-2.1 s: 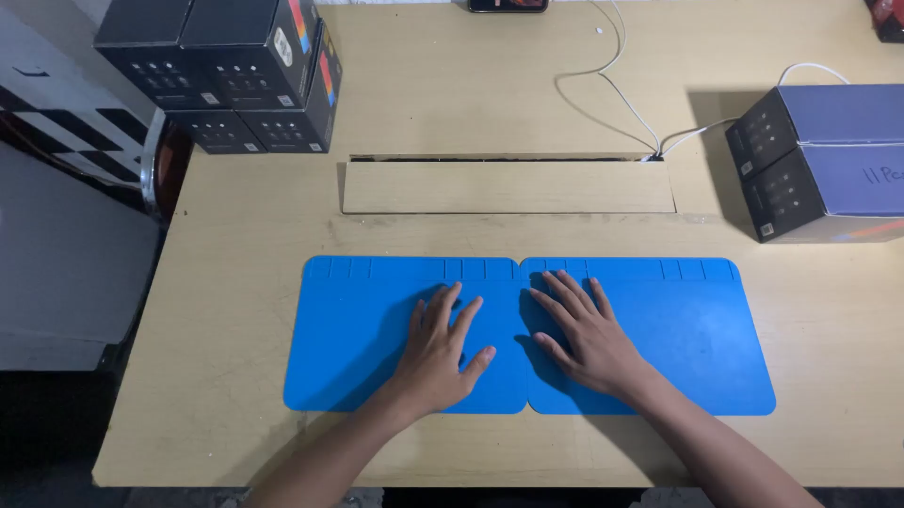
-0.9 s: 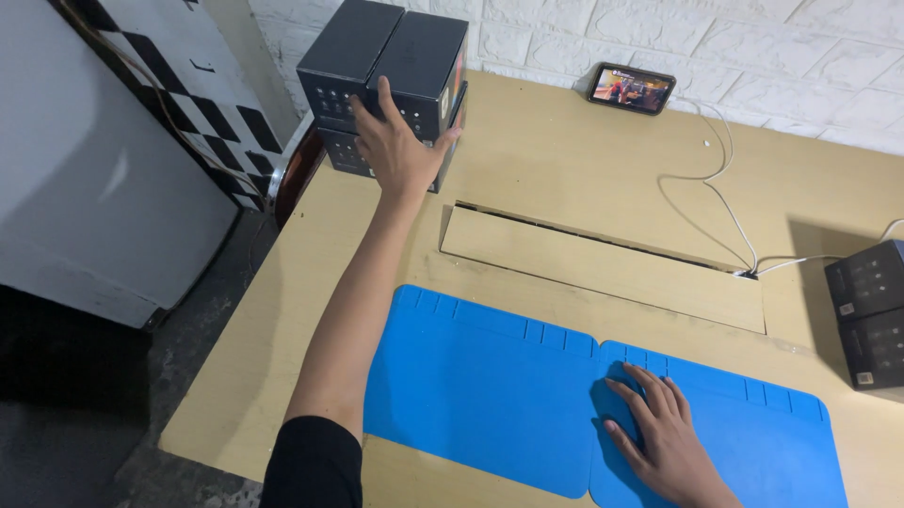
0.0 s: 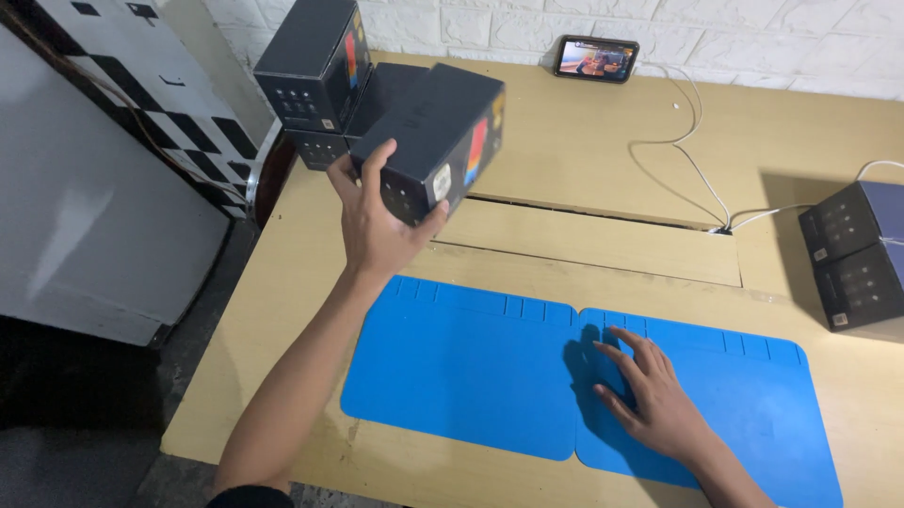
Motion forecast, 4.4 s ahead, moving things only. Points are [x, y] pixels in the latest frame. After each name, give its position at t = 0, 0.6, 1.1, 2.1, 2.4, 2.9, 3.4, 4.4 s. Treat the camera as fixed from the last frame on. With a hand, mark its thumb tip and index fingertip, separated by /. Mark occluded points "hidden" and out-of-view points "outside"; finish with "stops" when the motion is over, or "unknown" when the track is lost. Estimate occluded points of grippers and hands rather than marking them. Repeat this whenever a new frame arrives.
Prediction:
dark cardboard box marked 11 Pcs: [428, 141] [649, 344] [615, 348] [604, 352] [599, 350] [595, 353] [602, 357] [612, 345]
left hand: [441, 201]/[392, 147] [576, 392]/[592, 304] [543, 393]/[562, 324] [601, 441]/[603, 391] [600, 445]/[599, 400] [603, 449]/[601, 405] [601, 446]/[601, 400] [558, 397]/[562, 363]
right hand: [598, 390]/[594, 345] [682, 398]/[681, 347] [646, 412]/[681, 303] [621, 383]/[623, 317] [615, 399]/[616, 318] [591, 394]/[626, 360] [610, 405]/[642, 345] [603, 323]/[627, 272]

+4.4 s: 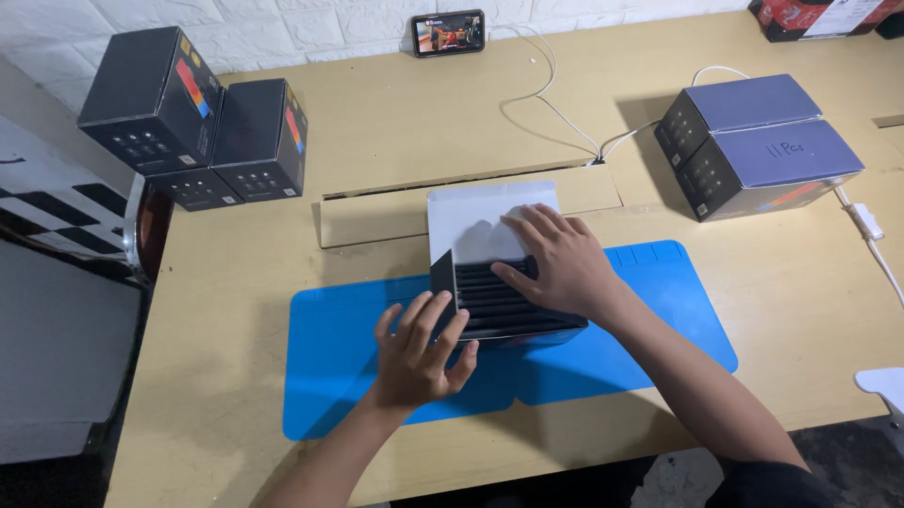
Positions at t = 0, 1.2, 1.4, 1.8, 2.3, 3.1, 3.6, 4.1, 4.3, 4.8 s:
dark cardboard box marked 11 Pcs: [504, 286] [505, 286] [506, 285] [506, 287] [507, 289] [509, 304] [508, 305] [533, 268] [584, 223] [562, 235]
stack of dark padded pouches: [494, 301] [494, 301] [494, 301] [494, 301] [494, 301] [496, 300] [495, 304] [560, 254] hidden hidden
left hand: [471, 348]/[467, 316] [437, 302]/[429, 319] [437, 303]/[430, 318] [436, 303]/[429, 314] [432, 303]/[424, 318] [434, 304]/[427, 319] [424, 301]/[424, 322] [382, 304]/[407, 313] [394, 306]/[419, 313] [424, 311]/[435, 308]
right hand: [491, 269]/[503, 218] [569, 286]/[555, 239] [562, 287]/[553, 244] [580, 264]/[574, 218] [500, 365]/[485, 244] [500, 358]/[493, 259] [508, 360]/[490, 255] [551, 309]/[556, 211] [631, 224]/[591, 223] [625, 234]/[579, 232]

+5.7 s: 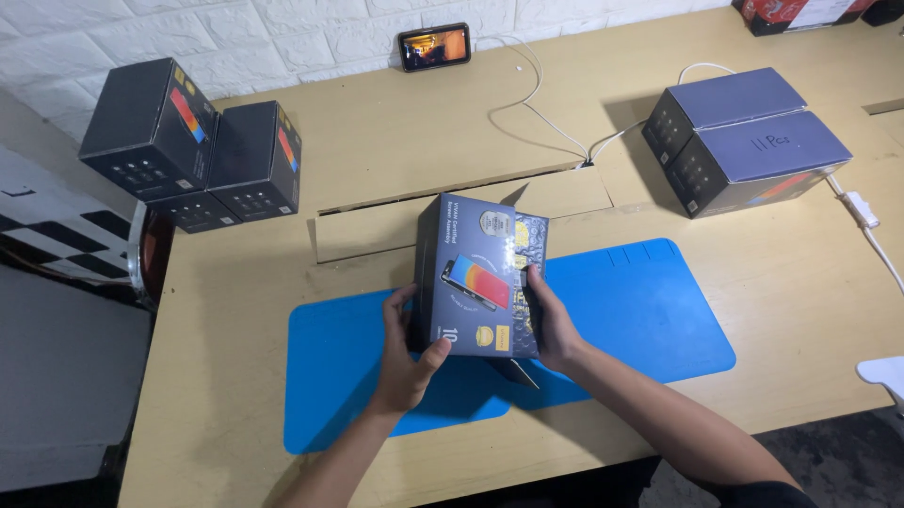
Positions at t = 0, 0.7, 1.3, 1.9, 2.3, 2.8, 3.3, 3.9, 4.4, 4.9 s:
dark cardboard box marked 11 Pcs: [473, 278] [401, 253] [425, 254] [412, 255] [399, 261] [332, 223] [322, 225] stops
stack of dark padded pouches: [530, 282] [532, 247] [570, 216] [580, 211] [578, 211] [572, 213] [558, 221] [522, 251] [474, 298] [476, 312]
dark padded pouch with gold print: hidden [557, 246] [602, 214] [611, 210] [611, 210] [603, 212] [582, 221] [541, 252] [484, 324] [490, 351]
left hand: [457, 346]/[420, 288] [341, 307]/[372, 287] [372, 296]/[371, 273] [374, 323]/[410, 281] [390, 324]/[406, 299] [365, 274]/[371, 261] [355, 269]/[360, 253] [429, 311]/[413, 268] [498, 363]/[421, 274] [481, 353]/[429, 278]
right hand: [526, 266]/[503, 274] [580, 225]/[530, 236] [633, 195]/[573, 206] [641, 191]/[587, 202] [640, 191]/[585, 201] [631, 192]/[579, 206] [609, 199]/[561, 213] [532, 235]/[521, 245] [483, 333]/[487, 275] [476, 365]/[455, 331]

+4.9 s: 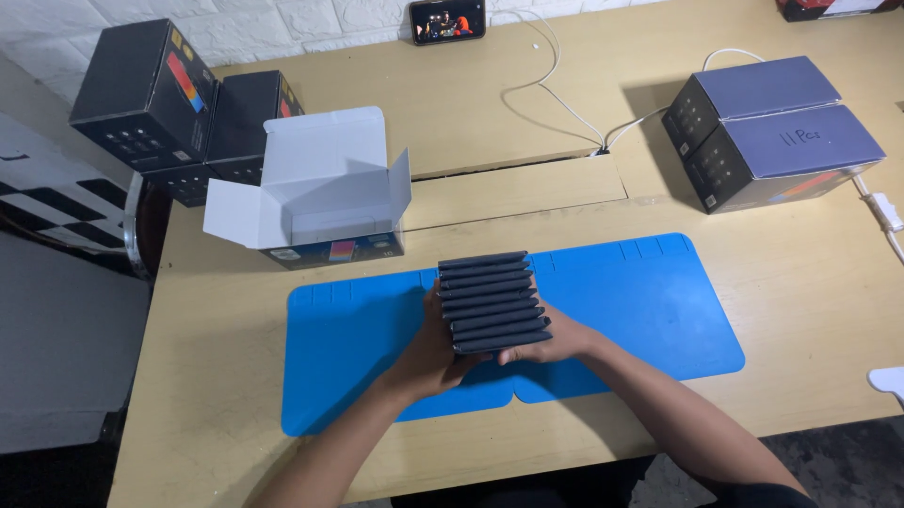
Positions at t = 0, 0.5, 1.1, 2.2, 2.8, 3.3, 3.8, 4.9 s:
stack of dark padded pouches: [492, 303] [489, 303] [533, 224] [550, 187] stops
dark padded pouch with gold print: [501, 343] [498, 346] [541, 228] [575, 177] [485, 296] [464, 325] [470, 331] [459, 320]
left hand: [492, 344]/[440, 265] [492, 348]/[445, 266] [557, 276]/[493, 215] [515, 221]/[489, 203] [507, 364]/[447, 269] [496, 356]/[459, 276] [492, 348]/[494, 298] [473, 334]/[490, 291]
right hand: [486, 357]/[465, 321] [485, 370]/[464, 321] [545, 234]/[546, 220] [568, 171]/[580, 174] [501, 323]/[504, 310] [519, 343]/[486, 299] [514, 318]/[494, 321] [521, 290]/[513, 297]

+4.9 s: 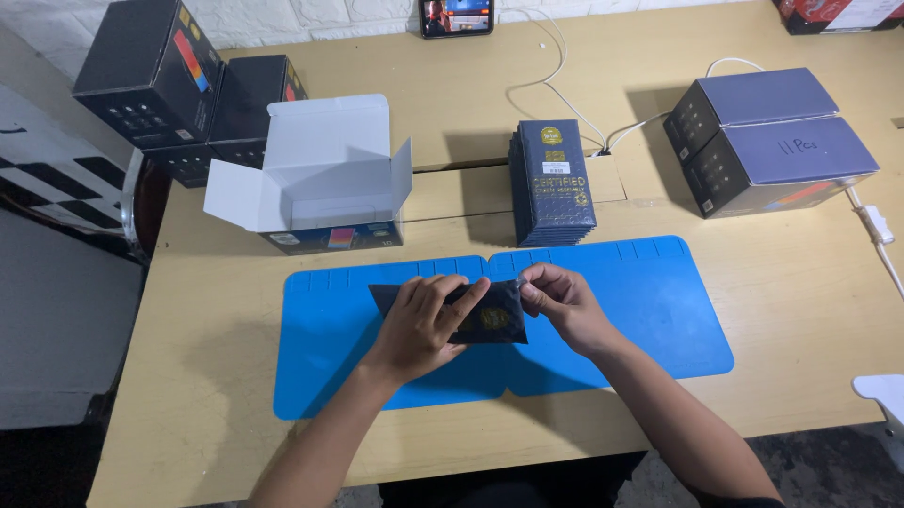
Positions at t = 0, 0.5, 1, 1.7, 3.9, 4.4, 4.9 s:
dark padded pouch with gold print: [459, 312] [452, 315] [447, 316] [475, 293] [470, 278] [485, 283] [484, 277]
left hand: [472, 327]/[491, 283] [470, 327]/[478, 285] [467, 328]/[479, 291] [526, 471]/[520, 419] unknown
right hand: [522, 285]/[513, 291] [503, 315]/[491, 325] [498, 307]/[493, 329] [523, 296]/[513, 305] [512, 263]/[501, 277] [530, 269]/[520, 282] [534, 272]/[528, 287]

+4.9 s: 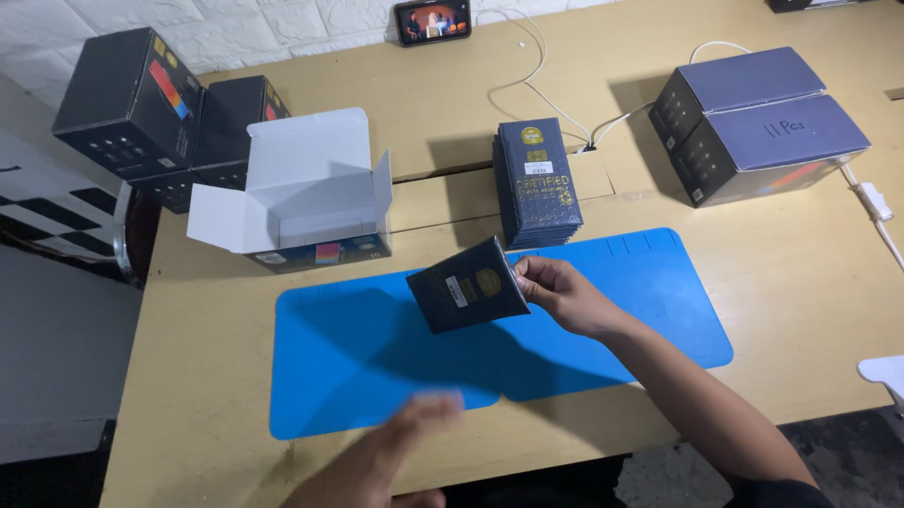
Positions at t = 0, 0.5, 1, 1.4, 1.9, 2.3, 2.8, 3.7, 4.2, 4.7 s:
dark padded pouch with gold print: [466, 288] [463, 318] [451, 320] [453, 321] [470, 340] [460, 341] [465, 349] [464, 343] [451, 351] [451, 351]
phone screen with orange flex cable: hidden hidden hidden hidden hidden hidden hidden [613, 248] [521, 332] [460, 284]
left hand: [460, 460]/[459, 368] [489, 352]/[476, 276] [476, 346]/[460, 278] [474, 348]/[448, 281] [498, 379]/[482, 303] [488, 369]/[483, 305] [488, 379]/[493, 319] [489, 378]/[487, 312] [501, 373]/[508, 352] [454, 330]/[475, 318]
right hand: [515, 280]/[511, 295] [513, 302]/[509, 316] [510, 298]/[509, 310] [537, 271]/[521, 263] [529, 309]/[509, 305] [506, 316]/[506, 320] [499, 333]/[504, 350] [678, 213]/[655, 217] [548, 273]/[538, 290] [497, 327]/[479, 315]

